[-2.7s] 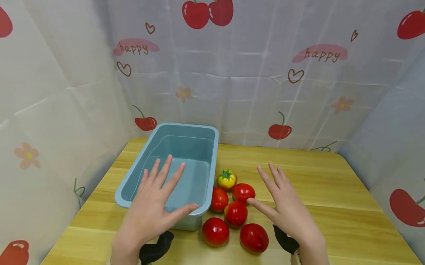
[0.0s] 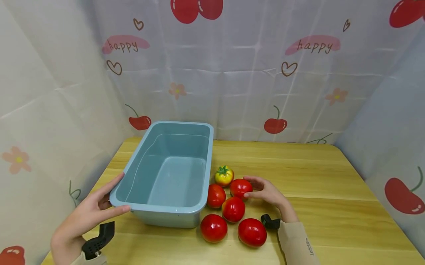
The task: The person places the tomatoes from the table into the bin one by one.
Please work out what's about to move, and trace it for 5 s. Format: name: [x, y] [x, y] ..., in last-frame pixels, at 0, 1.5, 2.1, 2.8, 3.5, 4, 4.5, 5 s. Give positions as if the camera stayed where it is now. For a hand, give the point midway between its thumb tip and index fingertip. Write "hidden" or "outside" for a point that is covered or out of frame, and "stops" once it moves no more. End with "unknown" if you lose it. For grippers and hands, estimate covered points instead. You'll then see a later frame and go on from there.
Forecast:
red tomato with yellow top: [241, 188] [241, 168] [223, 167] [194, 178] [180, 157] stops
right hand: [246, 186] [248, 167] [231, 167] [209, 178] [223, 172] [240, 170] [240, 165] [233, 169]

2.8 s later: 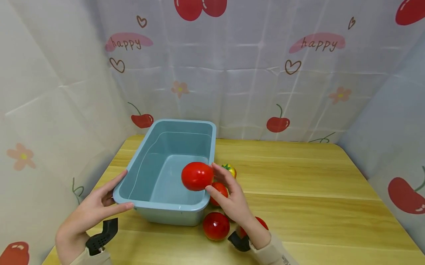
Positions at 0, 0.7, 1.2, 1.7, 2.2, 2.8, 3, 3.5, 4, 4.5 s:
red tomato with yellow top: [197, 176] [183, 155] stops
red tomato with yellow top: [230, 172] [230, 172] [230, 172] [230, 172] [230, 172] [226, 171] [226, 171] [229, 164] stops
right hand: [212, 176] [227, 171] [243, 169] [243, 164] [235, 167] [231, 172] [231, 172] [235, 164] [239, 160] [237, 160]

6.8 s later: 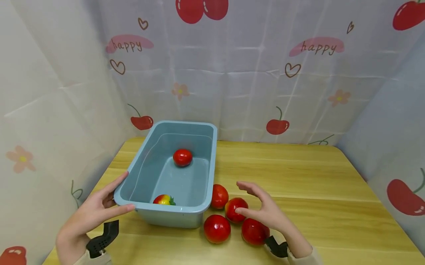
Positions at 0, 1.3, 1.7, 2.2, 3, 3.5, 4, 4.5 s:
red tomato with yellow top: [255, 231] [255, 230] [253, 218] [244, 206] [225, 183] [212, 175] [201, 180] [170, 202]
right hand: [238, 196] [252, 229] [252, 217] [243, 204] [226, 180] [213, 174] [202, 177] [208, 179]

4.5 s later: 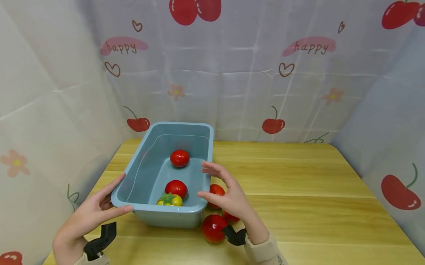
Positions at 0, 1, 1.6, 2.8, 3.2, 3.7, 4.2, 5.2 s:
red tomato with yellow top: [230, 216] [230, 216] [230, 216] [233, 205] [231, 201] [232, 192] [229, 183] [213, 175]
right hand: [204, 178] [228, 195] [231, 200] [230, 202] [229, 197] [231, 189] [229, 179] [214, 170]

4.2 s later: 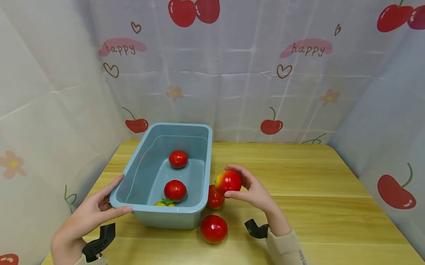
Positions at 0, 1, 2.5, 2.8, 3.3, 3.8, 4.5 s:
red tomato with yellow top: [228, 183] [212, 176] [191, 200] stops
right hand: [228, 179] [213, 171] [211, 173] [215, 172] [217, 178] [215, 187] [212, 193]

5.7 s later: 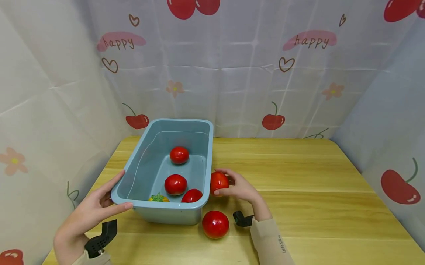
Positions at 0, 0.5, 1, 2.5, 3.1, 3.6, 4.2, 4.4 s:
red tomato with yellow top: [219, 183] [221, 177] [223, 174] [211, 168] [205, 170] [165, 170] stops
right hand: [218, 180] [220, 174] [223, 171] [213, 165] [207, 168] [209, 168] [216, 170] [218, 171]

